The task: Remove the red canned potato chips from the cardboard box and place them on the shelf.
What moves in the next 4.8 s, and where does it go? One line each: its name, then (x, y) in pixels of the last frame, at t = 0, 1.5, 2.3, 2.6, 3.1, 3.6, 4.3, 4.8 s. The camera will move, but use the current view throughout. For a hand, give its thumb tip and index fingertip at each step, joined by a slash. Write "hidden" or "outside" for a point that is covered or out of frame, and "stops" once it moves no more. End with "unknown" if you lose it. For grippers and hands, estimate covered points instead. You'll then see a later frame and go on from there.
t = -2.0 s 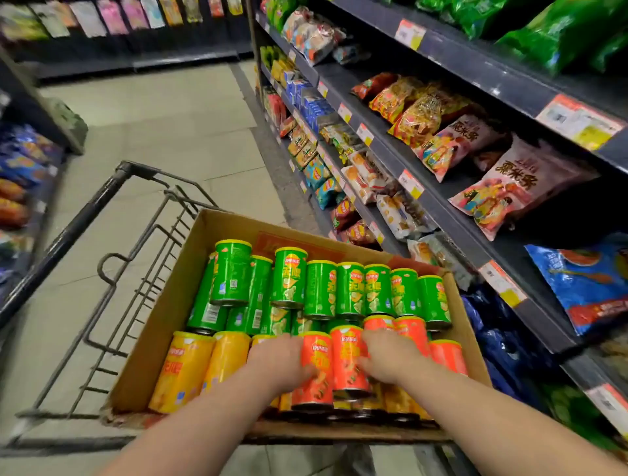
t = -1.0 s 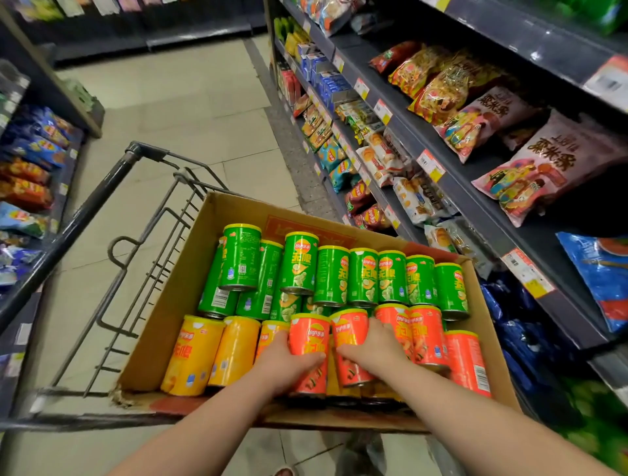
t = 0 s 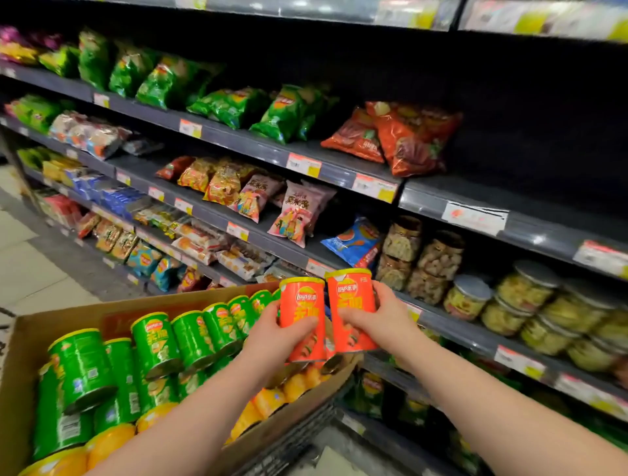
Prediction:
red chip can: (302, 318) (475, 156) (470, 156) (468, 158) (471, 154) stops
red chip can: (352, 309) (513, 167) (504, 163) (503, 163) (506, 160) (509, 155) stops
left hand: (320, 316)/(296, 302) (493, 151)/(468, 136) (475, 163)/(462, 144) (474, 165)/(460, 146) (488, 170)/(460, 159) (487, 189)/(473, 179) (397, 261)/(383, 252) (267, 355)/(254, 344)
right hand: (338, 308)/(358, 280) (500, 170)/(519, 150) (494, 170)/(516, 162) (492, 170)/(516, 160) (493, 182)/(507, 176) (489, 188)/(489, 186) (402, 255)/(398, 250) (302, 330)/(301, 324)

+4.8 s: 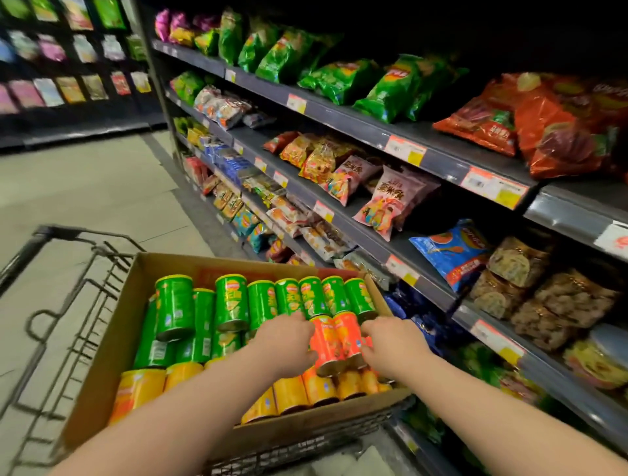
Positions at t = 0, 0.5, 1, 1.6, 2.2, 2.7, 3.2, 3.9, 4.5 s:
red chip can: (326, 344) (326, 344) (326, 344) (320, 346) (307, 345) (388, 334) (524, 283) outside outside
red chip can: (349, 339) (349, 339) (349, 339) (344, 339) (353, 338) (454, 341) (616, 286) outside outside
left hand: (317, 350)/(307, 334) (302, 361)/(294, 345) (323, 356)/(307, 340) (333, 348)/(309, 346) (316, 352)/(295, 339) (396, 342)/(380, 320) (529, 294)/(505, 272) outside outside
right hand: (359, 335)/(360, 328) (360, 347)/(358, 339) (347, 338)/(350, 323) (333, 343)/(352, 317) (341, 345)/(357, 320) (440, 340)/(473, 314) (594, 286)/outside outside outside

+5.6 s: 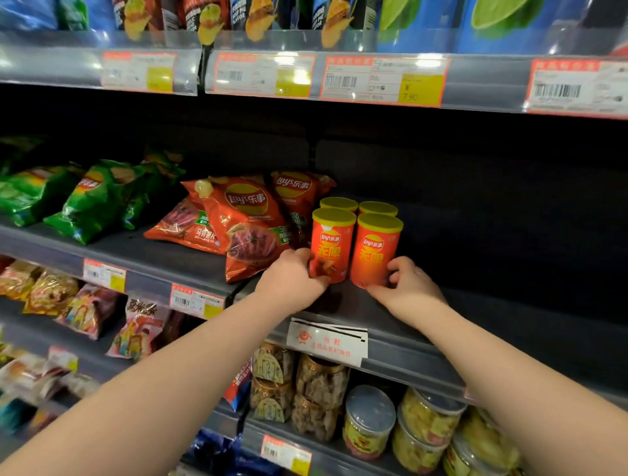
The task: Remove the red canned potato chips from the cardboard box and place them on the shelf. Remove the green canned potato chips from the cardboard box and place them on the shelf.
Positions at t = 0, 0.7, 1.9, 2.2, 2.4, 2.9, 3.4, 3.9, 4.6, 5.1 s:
red chip can: outside outside outside outside outside outside outside outside outside (203, 420)
left hand: (329, 274)/(318, 257) (262, 387)/(243, 376) outside outside outside outside outside outside outside outside/(55, 475)
right hand: (366, 282)/(385, 262) (259, 394)/(249, 374) outside outside outside outside outside outside outside outside/(178, 391)

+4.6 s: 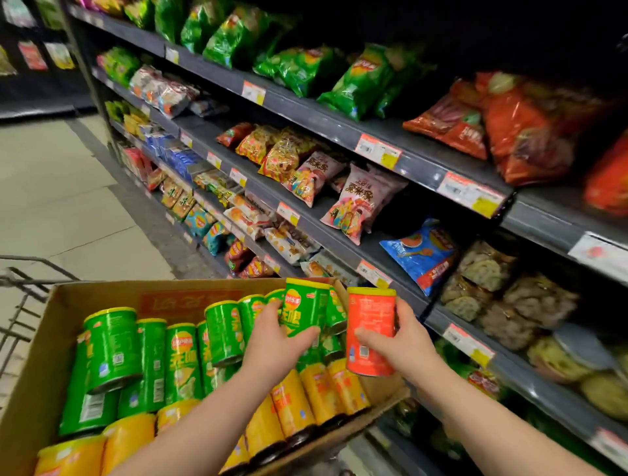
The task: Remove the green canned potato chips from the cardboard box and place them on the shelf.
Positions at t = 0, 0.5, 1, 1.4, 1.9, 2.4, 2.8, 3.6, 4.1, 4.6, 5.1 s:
red chip can: (371, 331) (496, 283) outside outside outside outside outside outside stops
green chip can: (304, 311) (416, 294) (597, 253) (622, 250) outside outside outside outside outside outside outside
left hand: (321, 330)/(281, 299) (447, 310)/(401, 273) outside/(566, 227) outside/(578, 220) outside/(612, 200) outside/(605, 195) outside/(612, 195) outside outside outside outside
right hand: (354, 330)/(378, 298) (490, 290)/(516, 250) outside outside outside outside outside outside outside outside outside

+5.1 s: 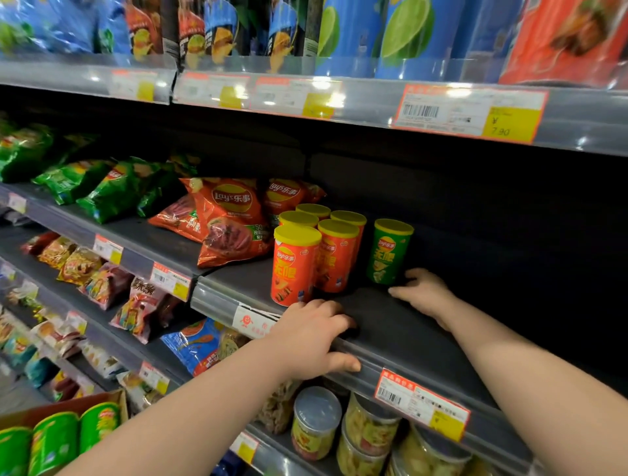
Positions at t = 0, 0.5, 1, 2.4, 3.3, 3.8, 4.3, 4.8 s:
left hand: (360, 360)/(356, 316) (270, 402)/(274, 361) outside outside outside outside outside outside
right hand: (387, 291)/(404, 273) (296, 340)/(297, 320) outside outside outside outside outside outside/(161, 431)

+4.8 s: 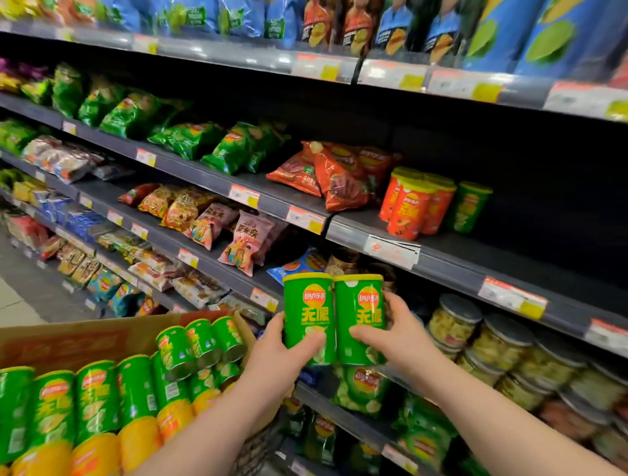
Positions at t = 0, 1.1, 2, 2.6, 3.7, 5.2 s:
green chip can: (309, 318) (491, 221) (479, 214) (479, 214) (473, 209) (507, 206)
green chip can: (359, 318) (537, 242) (523, 231) (508, 220) stops
left hand: (323, 330)/(307, 319) (493, 238)/(472, 214) (475, 238)/(449, 210) (485, 251)/(461, 248) (484, 249)/(460, 245) (463, 259)/(441, 253)
right hand: (349, 331)/(370, 292) (527, 245)/(547, 226) (511, 244)/(531, 233) (494, 230)/(513, 226) (458, 223)/(471, 226) (461, 254)/(452, 244)

